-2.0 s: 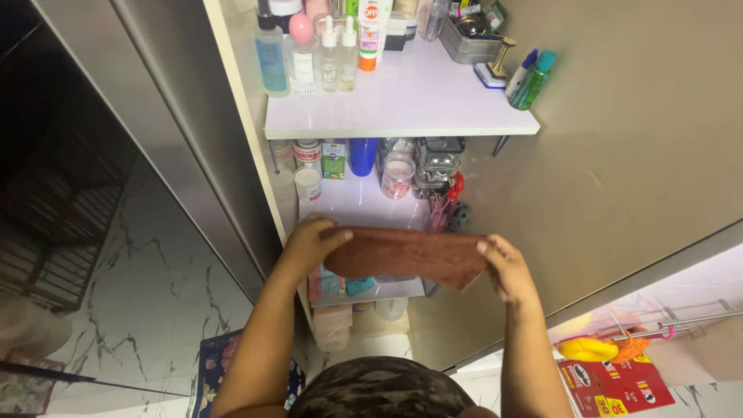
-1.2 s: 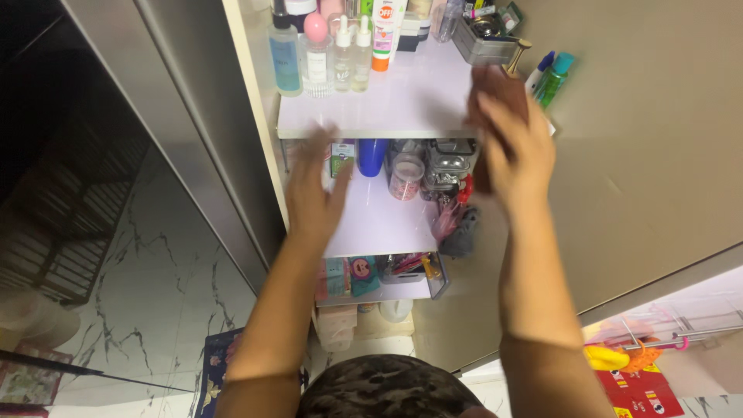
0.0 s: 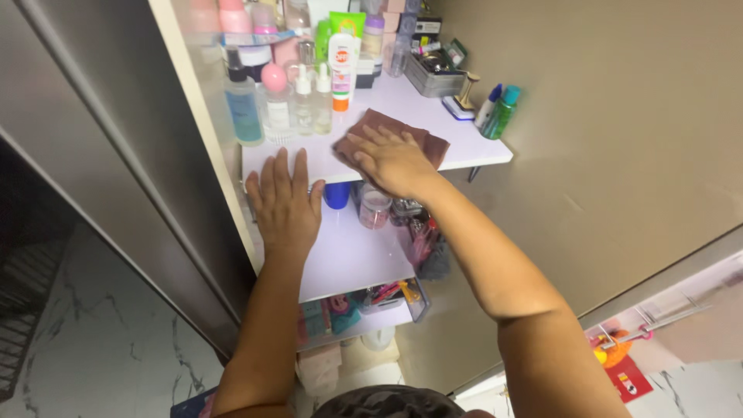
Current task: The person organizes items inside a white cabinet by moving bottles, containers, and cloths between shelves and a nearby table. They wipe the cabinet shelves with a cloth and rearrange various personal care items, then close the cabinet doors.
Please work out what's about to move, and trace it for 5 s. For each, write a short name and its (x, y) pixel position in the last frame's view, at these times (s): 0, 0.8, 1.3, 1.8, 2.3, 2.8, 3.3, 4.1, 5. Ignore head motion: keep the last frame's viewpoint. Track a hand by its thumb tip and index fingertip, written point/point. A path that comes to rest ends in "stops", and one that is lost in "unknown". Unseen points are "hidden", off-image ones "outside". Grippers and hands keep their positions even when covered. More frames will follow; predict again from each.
brown cloth: (392, 142) (357, 162) (296, 159) (480, 140) (403, 142) (391, 135) (476, 145) (422, 152) (360, 219)
left hand: (322, 183)/(302, 152) (281, 192)/(273, 160) (272, 230)/(264, 184) (318, 154)/(292, 121) (305, 158)/(290, 121) (300, 157)/(288, 119) (297, 157)/(283, 119) (327, 230)/(309, 199) (335, 343)/(336, 311)
right hand: (367, 156)/(359, 140) (336, 179)/(335, 167) (263, 185)/(254, 164) (450, 144)/(457, 146) (368, 143)/(365, 125) (354, 143)/(349, 126) (455, 144)/(458, 139) (377, 157)/(385, 145) (363, 226)/(354, 205)

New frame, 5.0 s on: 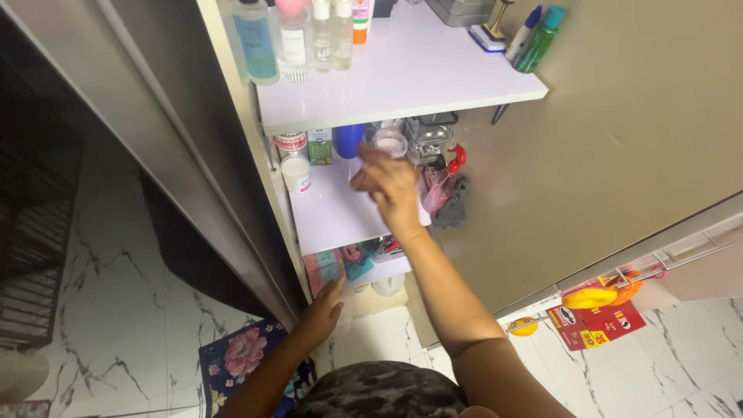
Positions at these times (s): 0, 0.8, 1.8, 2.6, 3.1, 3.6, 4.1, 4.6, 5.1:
brown cloth: (369, 179) (388, 246) (500, 59) (480, 51) stops
pink spray bottle with red nozzle: (440, 188) (440, 188) (437, 189) (525, 36) (514, 27) (521, 30) (509, 17) stops
dark gray cloth: (454, 204) (454, 204) (454, 204) (454, 204) (454, 204) (454, 204) (456, 205) (458, 189) (484, 125)
left hand: (344, 301)/(344, 270) (364, 248)/(359, 247) (449, 105)/(433, 74) (426, 82)/(423, 62) (440, 97)/(422, 66) (446, 116)/(429, 68) (446, 116)/(428, 68) (451, 91)/(427, 54) (401, 42)/(415, 32)
right hand: (373, 186)/(363, 164) (396, 227)/(379, 225) (435, 183)/(444, 176) outside (502, 25)/outside (498, 33)/outside (462, 181)/(472, 159) (460, 204)/(465, 190) (522, 115)/(526, 112)

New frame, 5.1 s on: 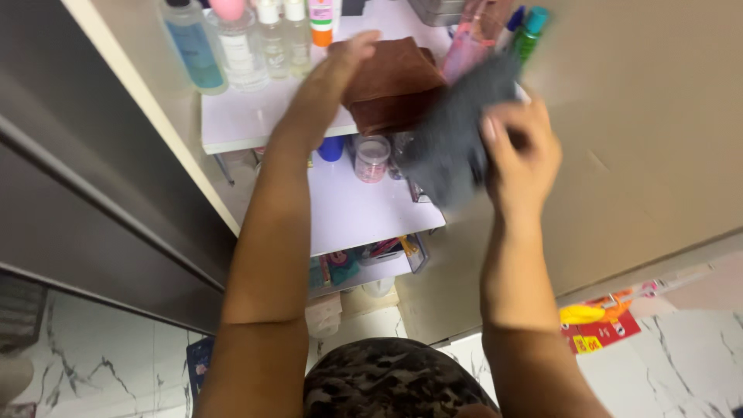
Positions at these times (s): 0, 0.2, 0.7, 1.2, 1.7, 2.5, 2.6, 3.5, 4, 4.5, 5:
dark gray cloth: (455, 134) (384, 70) (394, 81) (394, 80) (372, 77) stops
small black and red box: (418, 189) (418, 189) (424, 184) (419, 180) (398, 207) (382, 207) (381, 209) (378, 204) (369, 206) (365, 200) (365, 200)
small white cotton swab tub: (273, 174) (273, 174) (273, 174) (273, 174) (273, 174) (268, 170) (268, 168) (315, 198) (323, 210) (313, 209) (314, 208)
clear jar of pink hair ties: (370, 160) (370, 160) (370, 160) (370, 160) (370, 160) (370, 160) (370, 160) (370, 160) (370, 160) (370, 160) (348, 152)
left hand: (355, 49)/(376, 37) (342, 51)/(356, 24) (409, 101)/(389, 65) (407, 90)/(388, 56) (375, 201)/(372, 177) (297, 193)/(269, 174) (292, 186)/(264, 164) (340, 207)/(322, 177) (338, 220)/(319, 193) (329, 220)/(308, 194) (327, 216)/(305, 191)
right hand: (487, 128)/(491, 124) (413, 66)/(414, 41) (420, 201)/(445, 178) (409, 195)/(437, 177) (396, 220)/(411, 196) (380, 224)/(391, 197) (380, 224)/(390, 198) (376, 220)/(383, 197) (364, 225)/(365, 203) (365, 178)/(357, 169) (340, 163)/(348, 145)

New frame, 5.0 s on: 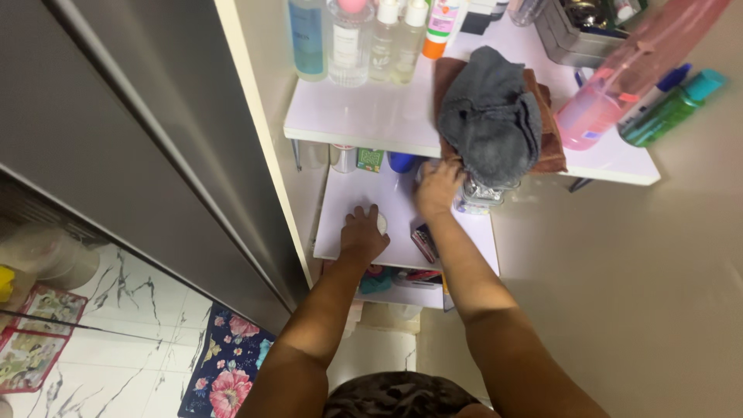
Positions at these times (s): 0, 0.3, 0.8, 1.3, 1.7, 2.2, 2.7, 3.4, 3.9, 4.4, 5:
small white cotton swab tub: (375, 224) (370, 222) (368, 210) (367, 209) (360, 216) stops
clear jar of pink hair ties: (427, 176) (432, 195) (432, 195) (432, 195) (432, 195) (430, 197) (411, 221) (385, 263) (366, 259) (369, 248) (391, 248)
clear round jar lid: (446, 181) (446, 181) hidden hidden hidden hidden (434, 205) (406, 258) (419, 254) (381, 299) (397, 290)
left hand: (386, 238)/(373, 205) (382, 234)/(368, 203) (381, 222)/(367, 191) (386, 221)/(365, 188) (405, 225)/(407, 222) (394, 228)/(395, 229) (386, 213)/(387, 208) (362, 243)/(370, 240) (339, 237)/(358, 233) (337, 234)/(346, 230) (378, 247)/(385, 236)
right hand: (415, 186)/(430, 169) (387, 184)/(385, 177) (395, 184)/(397, 180) (391, 186)/(390, 178) (414, 224)/(416, 218) (424, 186)/(448, 150) (425, 225)/(439, 188) (395, 287)/(399, 238) (408, 293)/(406, 238) (364, 323)/(379, 269) (381, 314)/(400, 264)

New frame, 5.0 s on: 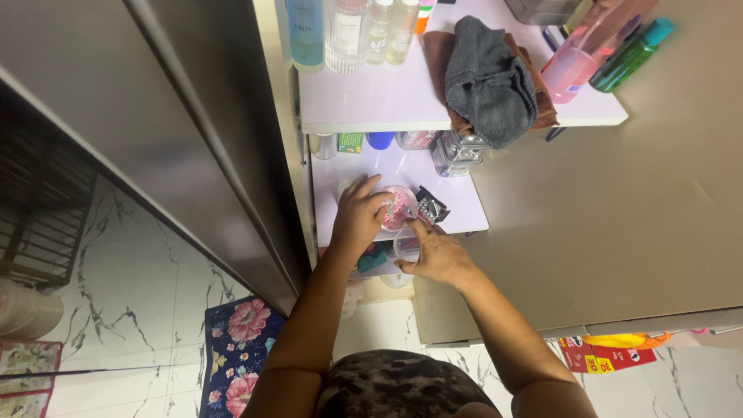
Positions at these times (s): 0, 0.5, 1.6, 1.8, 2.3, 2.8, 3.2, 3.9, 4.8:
small white cotton swab tub: (346, 190) (346, 190) (346, 190) (346, 190) (346, 190) (346, 190) (351, 192) (378, 227) (423, 231)
clear jar of pink hair ties: (392, 209) (388, 215) (392, 225) (392, 231) (387, 238) (379, 251) (352, 251) (391, 279) (414, 278)
clear round jar lid: (407, 245) (424, 243) (412, 218) (413, 224) (408, 232) (399, 244) (359, 240) (396, 279) (417, 280)
left hand: (382, 210)/(387, 198) (356, 204)/(385, 203) (366, 214)/(372, 206) (360, 212)/(384, 212) (357, 222)/(379, 224) (354, 235)/(374, 234) (324, 248)/(344, 242) (365, 240)/(391, 243) (396, 251)/(419, 249)
right hand: (399, 268)/(407, 221) (426, 268)/(419, 224) (424, 231)/(427, 190) (415, 243)/(414, 197) (407, 229)/(414, 201) (395, 265)/(394, 225) (345, 195)/(348, 162) (383, 241)/(368, 212) (435, 241)/(431, 209)

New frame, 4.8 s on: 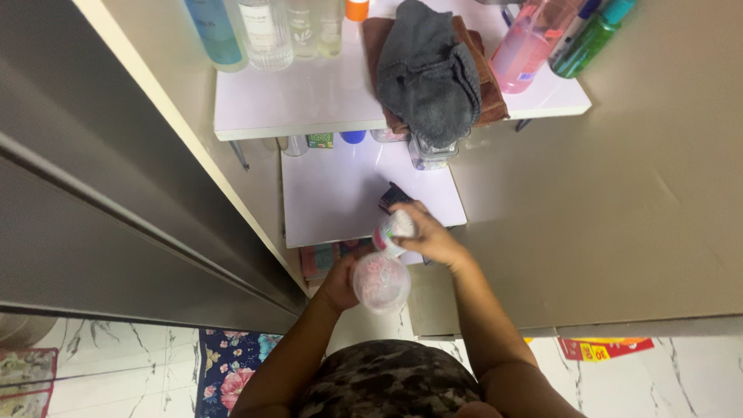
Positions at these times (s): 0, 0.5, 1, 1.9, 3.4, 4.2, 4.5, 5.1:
small black and red box: (396, 199) (396, 199) (400, 203) (431, 262) outside outside outside outside
small white cotton swab tub: (395, 231) (375, 271) (394, 279) (399, 330) outside outside outside outside
clear jar of pink hair ties: (381, 282) (375, 329) (383, 328) (361, 366) outside outside outside outside
clear round jar lid: (383, 284) (381, 341) (393, 337) (365, 379) outside outside outside hidden
left hand: (360, 255)/(385, 252) (352, 259)/(386, 271) (367, 262)/(396, 267) (388, 296)/(414, 314) outside outside outside outside
right hand: (398, 244)/(393, 211) (377, 289)/(365, 251) (398, 221)/(417, 182) (424, 270)/(437, 257) outside outside outside outside

